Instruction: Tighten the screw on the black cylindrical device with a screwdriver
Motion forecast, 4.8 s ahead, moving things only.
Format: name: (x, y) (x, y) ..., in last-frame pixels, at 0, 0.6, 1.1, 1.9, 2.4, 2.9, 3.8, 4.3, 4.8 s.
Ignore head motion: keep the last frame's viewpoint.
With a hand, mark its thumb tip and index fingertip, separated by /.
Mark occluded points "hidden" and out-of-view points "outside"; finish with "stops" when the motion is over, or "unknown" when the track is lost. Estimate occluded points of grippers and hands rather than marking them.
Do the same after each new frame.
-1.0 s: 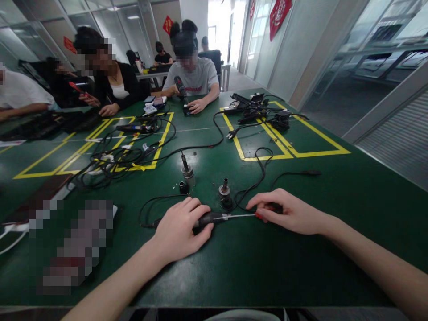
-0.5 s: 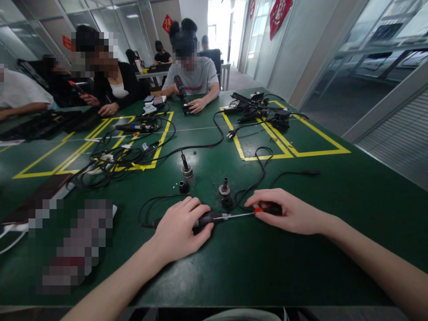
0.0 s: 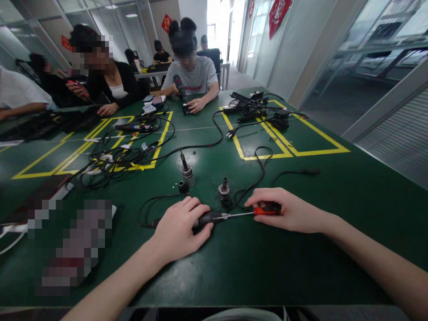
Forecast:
right hand: (253, 218)/(244, 212) (255, 215)/(245, 210) (252, 210)/(243, 210) (253, 216)/(243, 206) (251, 209)/(244, 212) (251, 213)/(243, 209) (250, 209)/(243, 211) (254, 217)/(244, 208) (254, 215)/(243, 208)

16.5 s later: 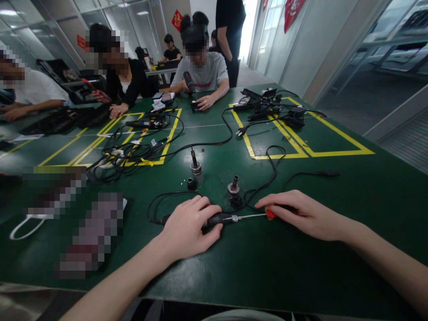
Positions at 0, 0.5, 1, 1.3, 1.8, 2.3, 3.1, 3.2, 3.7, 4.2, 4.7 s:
right hand: (265, 209)/(253, 212) (268, 211)/(259, 206) (264, 212)/(258, 207) (264, 209)/(257, 208) (266, 211)/(258, 207) (265, 214)/(258, 206) (264, 209)/(256, 210) (263, 210)/(256, 211) (262, 210)/(256, 213) (263, 213)/(255, 212) (264, 218)/(255, 210)

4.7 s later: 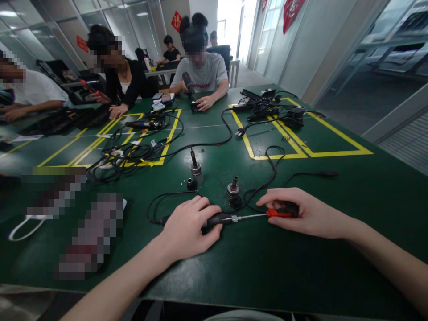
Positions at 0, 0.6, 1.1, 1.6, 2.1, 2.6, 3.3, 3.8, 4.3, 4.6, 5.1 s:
right hand: (264, 218)/(255, 210) (266, 219)/(255, 211) (264, 218)/(256, 214) (264, 214)/(255, 216) (267, 220)/(256, 213) (264, 206)/(257, 210) (266, 189)/(258, 202) (270, 188)/(259, 204) (268, 194)/(257, 209) (271, 206)/(258, 207) (264, 211)/(252, 211)

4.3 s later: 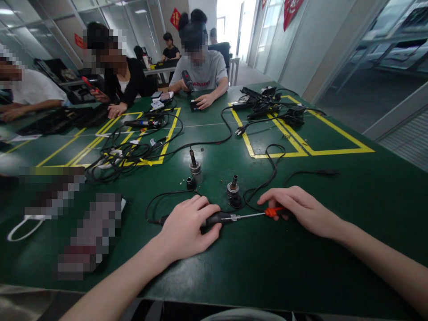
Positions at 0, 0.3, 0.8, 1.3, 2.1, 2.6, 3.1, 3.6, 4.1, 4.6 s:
right hand: (268, 193)/(257, 208) (271, 205)/(258, 206) (264, 210)/(252, 210) (262, 209)/(251, 212) (264, 216)/(254, 216) (264, 214)/(256, 216) (264, 210)/(254, 214) (263, 215)/(254, 210) stops

